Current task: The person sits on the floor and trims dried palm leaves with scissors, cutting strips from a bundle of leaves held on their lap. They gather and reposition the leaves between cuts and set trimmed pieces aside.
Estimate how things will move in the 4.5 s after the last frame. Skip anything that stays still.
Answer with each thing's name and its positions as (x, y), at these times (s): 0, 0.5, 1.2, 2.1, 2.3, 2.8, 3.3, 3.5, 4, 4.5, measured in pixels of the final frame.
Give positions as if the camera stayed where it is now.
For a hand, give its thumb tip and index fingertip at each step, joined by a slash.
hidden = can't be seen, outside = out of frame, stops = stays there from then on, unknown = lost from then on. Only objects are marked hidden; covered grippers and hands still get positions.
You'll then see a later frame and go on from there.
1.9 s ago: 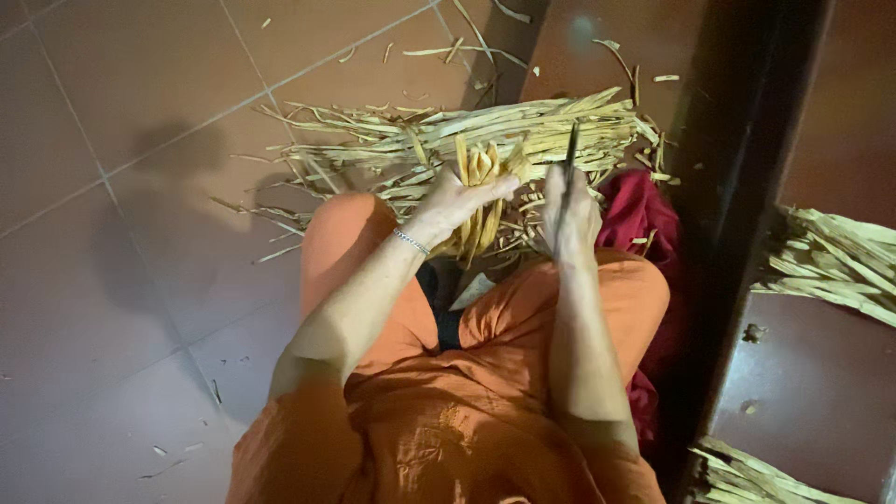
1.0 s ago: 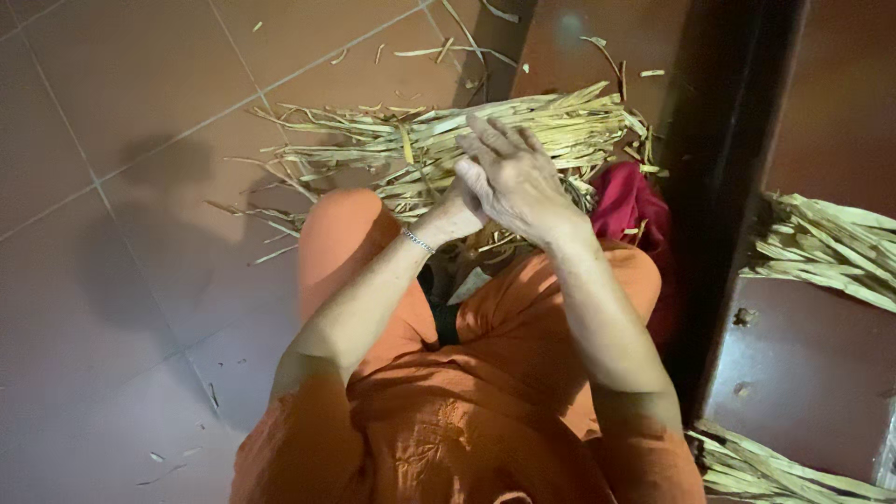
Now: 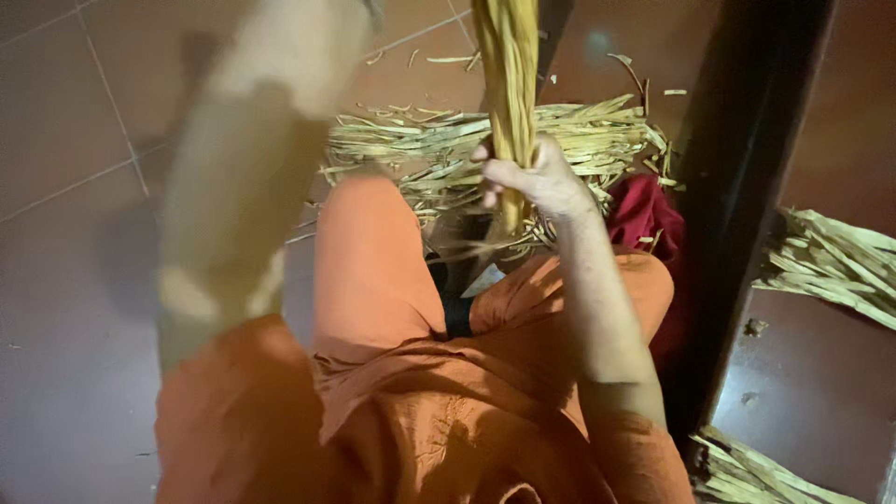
black metal scissors: (566, 204) (566, 204) (566, 204) (566, 204) (566, 204) (562, 179) (573, 177) (601, 191) (539, 194) (526, 197)
small bundle of dried leaf strips: (510, 91) (374, 80) (468, 197) (494, 175) (456, 172) (435, 170) (426, 175) (426, 177) (425, 191) (422, 192)
right hand: (485, 167)/(479, 155) (549, 153)/(535, 138) (488, 197)/(476, 177) (572, 121)/(579, 114) (616, 164)/(591, 92) (558, 204)/(574, 185) (563, 200)/(594, 185) (589, 185)/(600, 173) (524, 210)/(536, 179) (497, 218)/(524, 169)

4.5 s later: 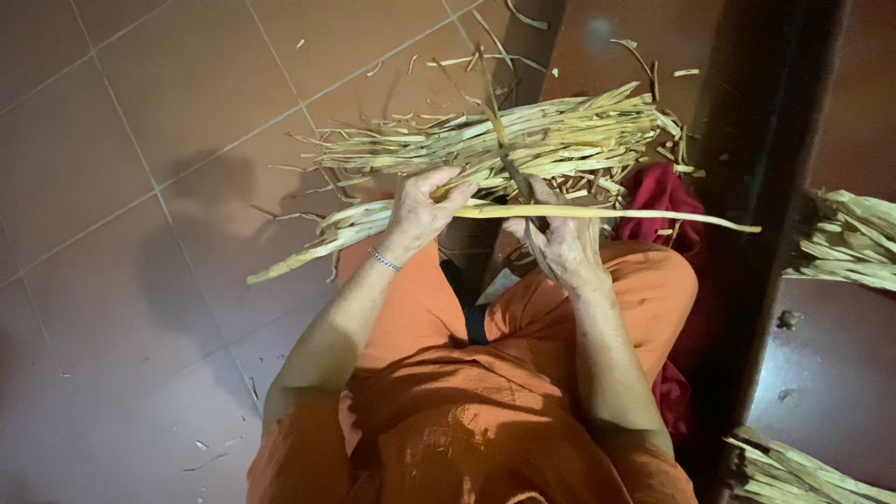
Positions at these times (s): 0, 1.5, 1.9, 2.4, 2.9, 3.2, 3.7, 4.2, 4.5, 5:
black metal scissors: (529, 207) (593, 205) (606, 208) (663, 202) (560, 241) (522, 227) (530, 219) (509, 219) (519, 214) (491, 237)
small bundle of dried leaf strips: (427, 203) (439, 185) (434, 170) (437, 172) (410, 144) (404, 146) (402, 148) (380, 154) (374, 160) (360, 167)
left hand: (472, 188)/(464, 172) (469, 198)/(461, 170) (440, 178)/(438, 178) (437, 184)/(437, 185) (409, 145)/(422, 147) (395, 150)/(408, 153) (396, 152)/(410, 151) (365, 161)/(383, 171) (351, 167)/(369, 174) (340, 175)/(352, 183)
right hand: (505, 225)/(529, 173) (612, 200)/(572, 201) (637, 209)/(580, 200) (686, 206)/(643, 187) (599, 235)/(537, 219) (545, 217)/(502, 207) (543, 215)/(508, 214) (542, 204)/(484, 202) (551, 202)/(492, 210) (513, 227)/(469, 227)

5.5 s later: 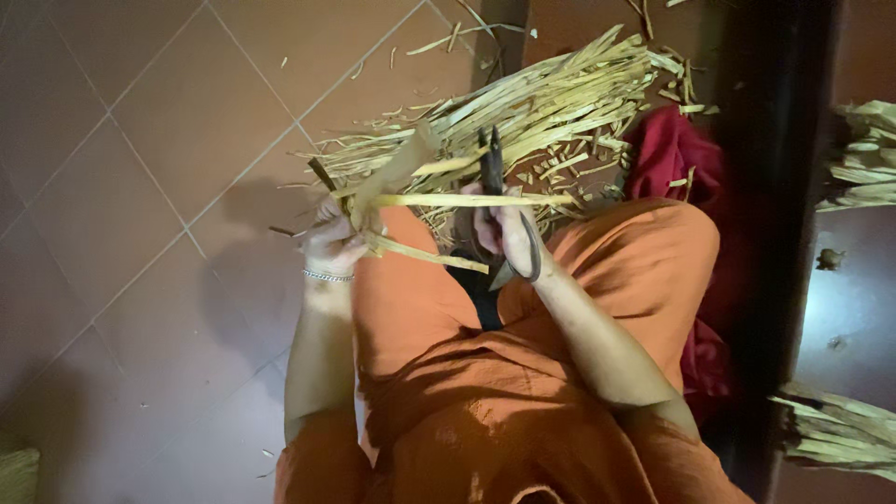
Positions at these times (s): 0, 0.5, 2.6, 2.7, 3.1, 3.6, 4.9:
black metal scissors: (494, 196) (549, 166) (563, 160) (563, 160) (563, 160) (563, 160) (605, 154)
small bundle of dried leaf strips: (361, 199) (375, 155) outside outside outside hidden hidden
left hand: (341, 219)/(355, 214) (364, 174)/(365, 164) outside outside (854, 150)/outside (517, 75)/(519, 75) (521, 115)/(520, 92)
right hand: (512, 188)/(469, 197) (529, 167)/(555, 149) unknown

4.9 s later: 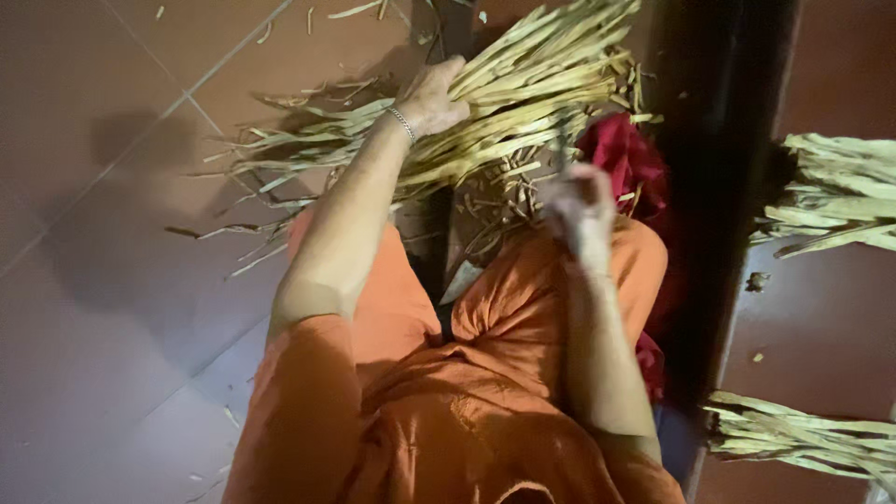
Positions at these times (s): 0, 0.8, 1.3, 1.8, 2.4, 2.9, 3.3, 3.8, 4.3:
black metal scissors: (566, 175) (624, 155) (649, 162) (695, 171) (673, 161) (666, 152) (670, 167) (628, 164) (617, 180)
large bundle of dried leaf strips: (441, 119) (431, 153) (405, 48) (463, 36) (439, 162) stops
thin brown leaf strip: hidden hidden hidden hidden (492, 72) (479, 43) (399, 60) (403, 67) (403, 67)
left hand: (469, 111)/(466, 83) (454, 191)/(443, 145) (424, 61)/(427, 47) (440, 21)/outside (471, 105)/(456, 120) (464, 47)/(466, 45) (467, 60)/(460, 44) (517, 86)/(524, 84) (540, 157)/(540, 153)
right hand: (564, 191)/(567, 174) (622, 153)/(615, 175) (647, 151)/(629, 168) (687, 163)/(666, 167) (668, 151)/(646, 154) (681, 157)/(635, 139) (679, 169)/(655, 137) (630, 176)/(603, 138) (630, 187)/(588, 147)

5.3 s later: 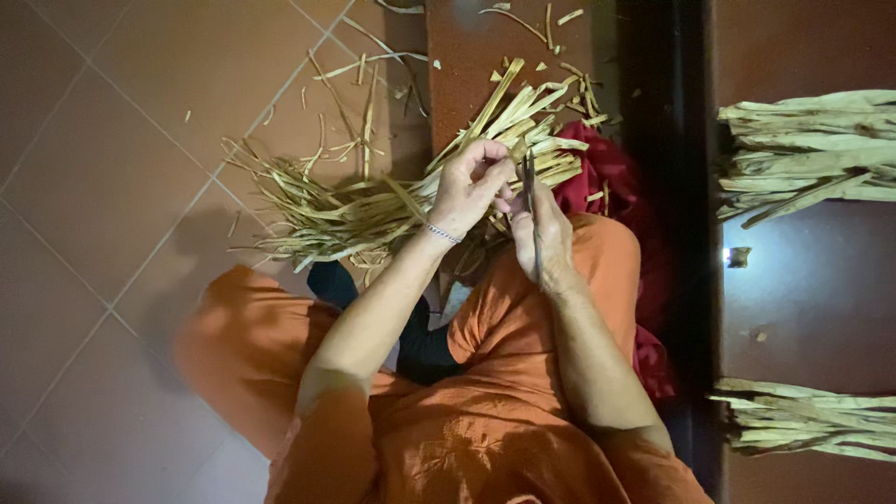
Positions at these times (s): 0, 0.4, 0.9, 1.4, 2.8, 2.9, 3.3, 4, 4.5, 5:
black metal scissors: (531, 196) (528, 200) (638, 191) (625, 185) (535, 195) (528, 197) (531, 196) (545, 187) (600, 174) (606, 173)
handful of dried leaf strips: (510, 157) (510, 165) (469, 171) (503, 187) (498, 152) (498, 151) (503, 154) (506, 175) (445, 145) (197, 210)
left hand: (512, 164)/(511, 161) (512, 171)/(511, 171) (491, 171)/(481, 146) (518, 203)/(509, 190) (507, 169)/(504, 165) (508, 167)/(502, 166) (513, 171)/(509, 179) (516, 185)/(517, 186) (386, 82)/(419, 82) (73, 17)/outside
right hand: (522, 207)/(527, 169) (519, 212)/(524, 182) (672, 199)/(617, 170) (641, 187)/(595, 165) (528, 205)/(526, 181) (519, 208)/(524, 176) (527, 207)/(521, 193) (552, 197)/(524, 195) (631, 172)/(570, 167) (634, 168)/(576, 160)

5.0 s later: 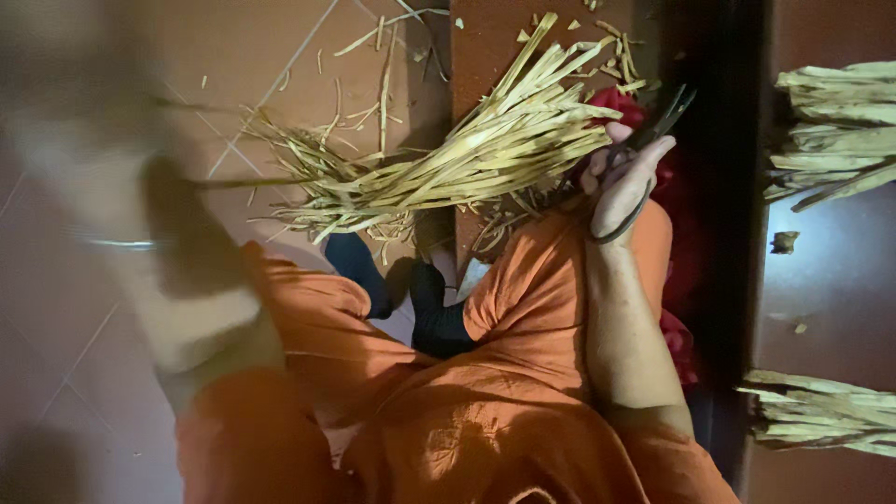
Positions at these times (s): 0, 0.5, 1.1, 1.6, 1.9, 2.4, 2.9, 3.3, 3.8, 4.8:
black metal scissors: (640, 147) (615, 143) (549, 158) (550, 158) (551, 159) (553, 159) (669, 162) (672, 159) (577, 150) (541, 160)
handful of dried leaf strips: (210, 182) (472, 117) (491, 115) (499, 118) (500, 121) (505, 129) (451, 90) (509, 126) (482, 115) (502, 119)
left hand: outside (496, 112)/(478, 112) (516, 123)/(516, 122) (522, 125)/(519, 128) (527, 128)/(524, 135) (530, 140)/(530, 141) (476, 91)/(474, 105) (514, 138)/(505, 130) (498, 132)/(489, 133) (527, 141)/(529, 128)
right hand: (673, 142)/(608, 132) (639, 139)/(586, 140) (541, 164)/(542, 143) (543, 168)/(540, 158) (547, 165)/(540, 160) (552, 165)/(538, 162) (712, 168)/(644, 147) (711, 164)/(649, 140) (585, 145)/(557, 140) (536, 170)/(535, 151)

